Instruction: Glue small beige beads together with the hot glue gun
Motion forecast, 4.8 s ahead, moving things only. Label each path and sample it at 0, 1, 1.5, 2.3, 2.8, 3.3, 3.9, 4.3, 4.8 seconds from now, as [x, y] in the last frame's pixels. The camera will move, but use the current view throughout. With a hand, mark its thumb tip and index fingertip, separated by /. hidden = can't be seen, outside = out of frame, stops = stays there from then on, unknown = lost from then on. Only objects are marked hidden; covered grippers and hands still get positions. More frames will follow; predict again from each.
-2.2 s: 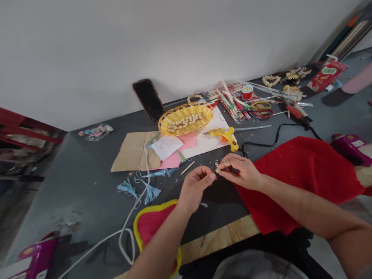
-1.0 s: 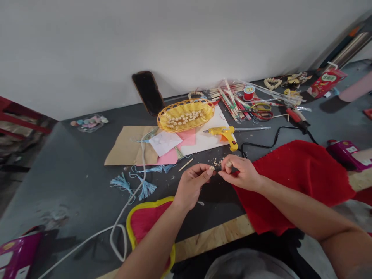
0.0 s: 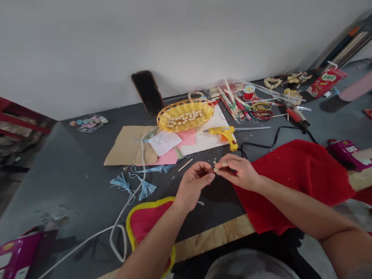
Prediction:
beige bead cluster: [216, 170] [216, 171] [217, 171] [216, 171] [216, 171] [216, 170] [219, 165] [207, 114] hidden
left hand: [216, 173]/[212, 172] [216, 172]/[216, 172] [216, 173]/[217, 172] [216, 172]/[216, 174] [216, 172]/[216, 175] [218, 174]/[216, 172] [214, 169]/[213, 173] [205, 166]/[207, 177] [208, 167]/[208, 177]
right hand: [218, 172]/[215, 170] [219, 173]/[216, 171] [218, 174]/[217, 172] [218, 174]/[217, 172] [219, 173]/[216, 170] [219, 173]/[217, 171] [222, 167]/[220, 164] [209, 117]/[209, 116] [196, 106]/[197, 107]

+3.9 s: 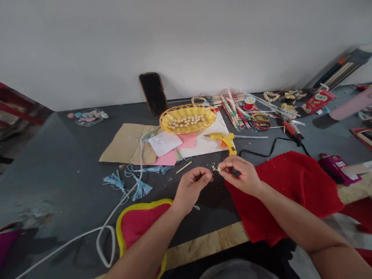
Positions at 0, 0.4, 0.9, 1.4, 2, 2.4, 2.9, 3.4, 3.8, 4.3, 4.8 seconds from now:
beige bead cluster: [219, 170] [211, 120] hidden hidden hidden hidden hidden hidden hidden hidden hidden
left hand: [214, 173]/[212, 178] [206, 170]/[207, 181] [209, 171]/[208, 182] [208, 171]/[207, 181] [208, 170]/[206, 180] [204, 167]/[204, 175] [207, 174]/[209, 169] [213, 171]/[220, 163] [215, 177]/[219, 177] [207, 173]/[212, 171] [209, 178]/[212, 177]
right hand: [222, 172]/[220, 169] [213, 123]/[212, 122] [200, 112]/[200, 113] [200, 113]/[200, 115] [202, 110]/[200, 111] [214, 119]/[211, 118] [230, 172]/[224, 172] [232, 168]/[223, 167] [234, 163]/[227, 160] [232, 171]/[222, 170] [233, 168]/[221, 164]

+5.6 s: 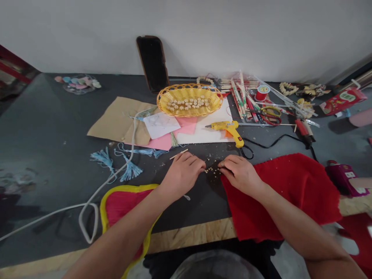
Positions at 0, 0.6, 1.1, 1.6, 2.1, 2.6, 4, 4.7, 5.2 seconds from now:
small beige bead: hidden hidden hidden hidden [207, 166] [207, 164] [211, 170] [212, 175] [213, 174]
left hand: [201, 168]/[202, 171] [203, 170]/[207, 171] [205, 171]/[207, 174] [205, 170]/[209, 174] [205, 166]/[208, 166] [206, 166]/[207, 164] [210, 173]/[215, 166] [213, 175]/[215, 176] [214, 176]/[215, 178]
right hand: [222, 168]/[219, 169] [221, 167]/[220, 168] [222, 166]/[221, 168] [224, 166]/[223, 168] [219, 166]/[217, 165] [222, 163]/[216, 162] [215, 170]/[216, 169] [216, 176]/[217, 181] [218, 177]/[216, 180]

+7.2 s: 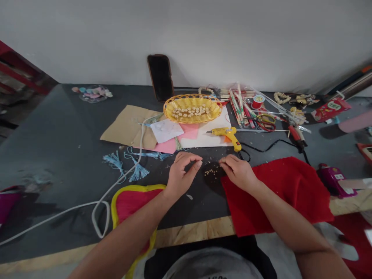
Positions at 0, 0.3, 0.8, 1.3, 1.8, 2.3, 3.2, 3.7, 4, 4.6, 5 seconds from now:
yellow hot glue gun: [228, 134] [228, 134] [228, 134] [228, 134] [228, 134] [228, 134] [228, 134] [229, 134] [229, 134] [250, 145] [242, 153]
small beige bead: [202, 160] [200, 157] [200, 159] [206, 162] [211, 170] [211, 174] [212, 171] [207, 164] [203, 159] [201, 160] [200, 157]
left hand: [200, 161]/[201, 161] [198, 159]/[199, 157] [199, 161]/[200, 160] [203, 164]/[205, 163] [210, 172]/[212, 170] [208, 173]/[212, 174] [211, 172]/[213, 173] [207, 166]/[206, 166] [202, 161]/[203, 160] [201, 161]/[201, 160] [199, 159]/[201, 158]
right hand: [222, 165]/[220, 166] [224, 166]/[221, 165] [228, 159]/[227, 161] [230, 159]/[225, 160] [219, 171]/[217, 170] [213, 174]/[213, 175] [215, 173]/[212, 175] [231, 148]/[230, 141] [231, 144]/[234, 140] [239, 159]/[237, 154] [239, 161]/[229, 161]

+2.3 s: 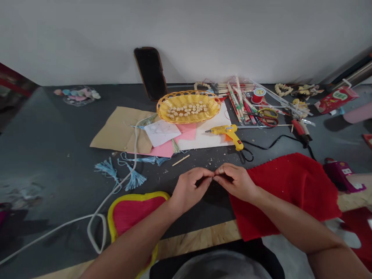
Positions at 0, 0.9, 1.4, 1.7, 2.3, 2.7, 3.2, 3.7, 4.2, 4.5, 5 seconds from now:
yellow hot glue gun: [228, 132] [228, 132] [229, 133] [229, 132] [253, 144] [245, 153] [234, 165] stops
small beige bead: [213, 177] [213, 175] [208, 167] [203, 162] [201, 163] [200, 160] stops
left hand: [209, 177]/[214, 178] [212, 176]/[215, 177] [207, 170]/[207, 169] [202, 165]/[203, 163] [201, 165]/[201, 164] [198, 163]/[201, 162] [196, 160]/[200, 160] [198, 160]/[202, 161] stops
right hand: [215, 178]/[215, 179] [217, 178]/[214, 179] [232, 148]/[231, 141] [232, 143]/[235, 138] [242, 161]/[240, 154] [242, 163]/[231, 163] [235, 176]/[226, 178] [233, 178]/[225, 179] stops

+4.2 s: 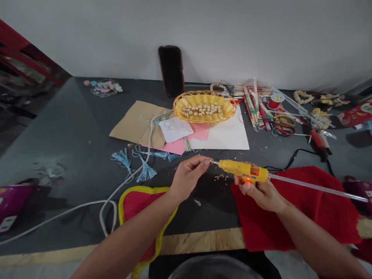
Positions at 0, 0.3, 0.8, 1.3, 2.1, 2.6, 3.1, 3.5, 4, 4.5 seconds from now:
yellow hot glue gun: [245, 171] [245, 171] [245, 171] [245, 171] [246, 171] [247, 170] [246, 171] [258, 152] [251, 145] [251, 145]
right hand: [245, 185]/[236, 184] [244, 184]/[237, 185] [243, 184]/[237, 185] [243, 184]/[239, 187] [244, 182]/[240, 186] [244, 183]/[239, 185] [247, 182]/[238, 185] [262, 153]/[251, 156] [262, 152]/[261, 149] [222, 166]/[220, 167]

